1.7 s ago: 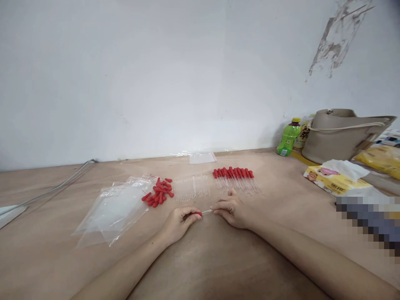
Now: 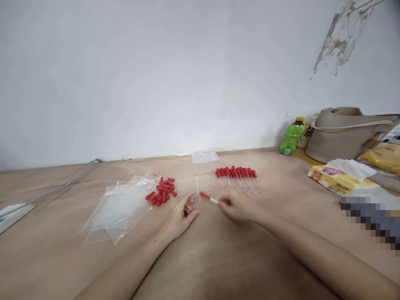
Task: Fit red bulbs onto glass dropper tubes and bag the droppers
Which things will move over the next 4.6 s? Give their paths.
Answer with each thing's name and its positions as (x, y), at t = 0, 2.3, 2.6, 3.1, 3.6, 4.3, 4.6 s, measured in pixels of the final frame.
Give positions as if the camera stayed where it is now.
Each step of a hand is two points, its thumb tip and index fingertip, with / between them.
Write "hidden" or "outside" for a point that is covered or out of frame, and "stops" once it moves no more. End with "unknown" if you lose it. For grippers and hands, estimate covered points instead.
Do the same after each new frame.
red rubber bulb: hidden (184, 176) (195, 203) (195, 206) (200, 216) stops
clear glass dropper tube: hidden (220, 195) (215, 202) (209, 206) (211, 213) stops
left hand: (197, 210)/(198, 196) (185, 178)/(186, 179) (199, 208)/(194, 208) (198, 209)/(201, 207) (201, 217)/(204, 219) (203, 216)/(205, 215) (203, 216)/(205, 215)
right hand: (221, 200)/(223, 208) (227, 199)/(223, 200) (224, 205)/(220, 206) (219, 209)/(215, 210) (219, 211)/(215, 215) (218, 209)/(216, 213) (216, 211)/(219, 217)

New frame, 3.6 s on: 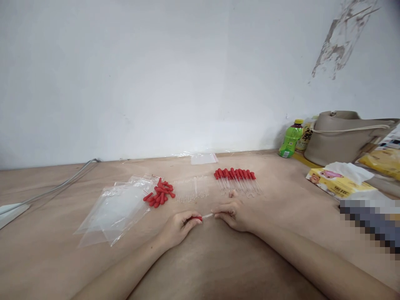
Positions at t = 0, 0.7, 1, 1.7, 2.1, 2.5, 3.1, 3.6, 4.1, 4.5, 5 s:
red rubber bulb: (198, 218) (197, 216) (196, 216) (213, 185) (233, 173) hidden hidden hidden hidden hidden hidden
clear glass dropper tube: (209, 216) (209, 213) (210, 215) (221, 195) hidden hidden hidden hidden hidden hidden hidden
red rubber bulb: hidden hidden hidden hidden hidden hidden hidden hidden hidden (190, 203) (194, 211)
clear glass dropper tube: hidden hidden hidden hidden hidden hidden hidden (216, 198) (214, 201) (214, 203) (208, 210)
left hand: (199, 219)/(202, 222) (201, 218)/(203, 217) (201, 219)/(203, 217) (196, 214)/(198, 204) (197, 213)/(198, 214) (196, 213)/(198, 214) (197, 215)/(200, 215) (161, 177)/(158, 178) (162, 177)/(157, 180) (191, 204)/(191, 199) (198, 213)/(200, 211)
right hand: (217, 214)/(213, 217) (216, 211)/(214, 216) (215, 213)/(217, 220) (227, 199)/(224, 203) (236, 178)/(239, 185) (223, 181)/(226, 186) (207, 185)/(209, 187) (226, 202)/(219, 198) (225, 203)/(218, 201) (224, 205)/(220, 206) (219, 212)/(214, 213)

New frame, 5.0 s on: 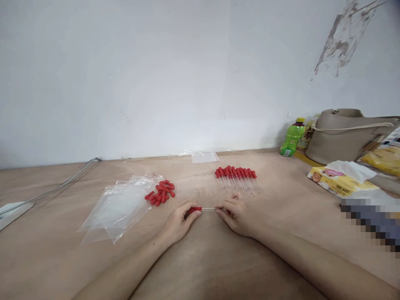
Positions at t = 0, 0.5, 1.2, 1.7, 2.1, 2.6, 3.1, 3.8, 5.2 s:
red rubber bulb: (196, 209) (200, 215) (198, 218) (200, 217) (227, 179) (233, 171) hidden hidden hidden
clear glass dropper tube: (209, 208) (211, 213) (210, 215) (211, 215) (239, 186) hidden hidden hidden hidden
clear glass dropper tube: hidden hidden hidden hidden hidden hidden hidden (209, 185) (213, 197)
left hand: (200, 211)/(201, 209) (202, 216)/(206, 218) (203, 219)/(205, 220) (204, 218)/(206, 220) (219, 198)/(221, 189) (217, 193)/(214, 181) (214, 197)/(209, 184) (204, 219)/(209, 206) (161, 175)/(156, 180)
right hand: (220, 211)/(215, 211) (220, 212)/(213, 213) (217, 214)/(216, 219) (215, 215)/(219, 223) (239, 186)/(243, 194) (233, 175)/(236, 184) (224, 175)/(229, 181) (210, 183)/(212, 186) (218, 198)/(222, 201)

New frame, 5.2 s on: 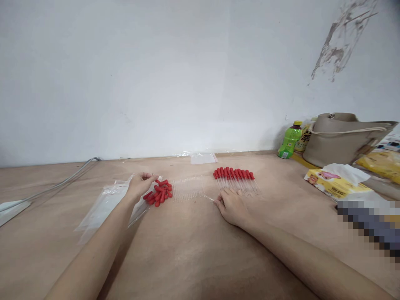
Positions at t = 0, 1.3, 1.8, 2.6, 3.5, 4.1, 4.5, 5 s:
red rubber bulb: (156, 180) (195, 210) (194, 209) (194, 212) (193, 213) (210, 175) stops
clear glass dropper tube: (211, 198) (206, 210) (206, 208) (206, 211) (205, 214) (212, 183) hidden hidden
left hand: (160, 176)/(154, 180) (199, 213)/(201, 213) (198, 213)/(200, 206) (199, 216)/(201, 213) (197, 217)/(200, 211) stops
right hand: (216, 199)/(220, 203) (213, 211)/(209, 214) (215, 209)/(210, 209) (210, 212)/(208, 215) (212, 214)/(212, 218) (215, 182)/(216, 186) (214, 182)/(218, 187) (204, 183)/(206, 184)

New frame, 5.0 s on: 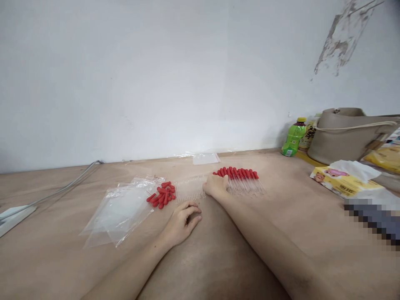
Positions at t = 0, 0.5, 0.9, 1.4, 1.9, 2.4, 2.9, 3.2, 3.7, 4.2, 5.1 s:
red rubber bulb: hidden hidden (167, 183) (187, 197) (196, 208) (200, 216) (197, 211) (197, 212) (198, 215) (198, 216) (215, 175)
clear glass dropper tube: hidden (215, 189) (220, 192) (217, 196) (209, 206) (210, 215) (210, 209) (210, 210) (209, 213) (210, 214) hidden
left hand: (199, 216)/(203, 214) (170, 183)/(170, 186) (167, 184)/(165, 186) (186, 198)/(187, 198) (199, 210)/(204, 207) (201, 216)/(205, 220) (200, 214)/(202, 209) (201, 215)/(204, 212) (202, 218)/(204, 215) (202, 218)/(204, 215) (197, 214)/(200, 208)
right hand: (207, 183)/(210, 185) (217, 188)/(216, 189) (227, 199)/(221, 193) (225, 200)/(221, 202) (217, 209)/(215, 212) (218, 213)/(216, 217) (218, 210)/(214, 212) (219, 210)/(215, 213) (216, 212)/(213, 216) (215, 212)/(214, 217) (219, 179)/(220, 184)

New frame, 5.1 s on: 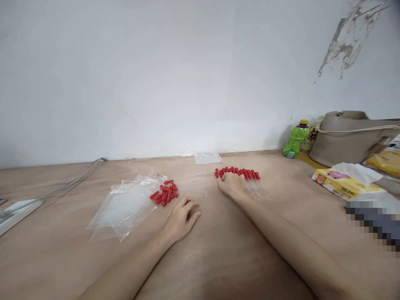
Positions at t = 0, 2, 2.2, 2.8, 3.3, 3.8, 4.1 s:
red rubber bulb: hidden (172, 179) (176, 176) (197, 203) (198, 205) (199, 210) (200, 213)
clear glass dropper tube: hidden (218, 194) (220, 196) (212, 204) (210, 206) (212, 209) (213, 212)
left hand: (199, 213)/(202, 206) (174, 178)/(173, 180) (176, 179)/(178, 179) (201, 205)/(196, 204) (202, 209)/(204, 207) (204, 214)/(205, 211) (205, 216)/(207, 215)
right hand: (220, 178)/(222, 184) (227, 200)/(221, 198) (227, 200)/(224, 201) (222, 206)/(219, 207) (221, 208)/(216, 211) (222, 208)/(216, 211) (221, 211)/(216, 213)

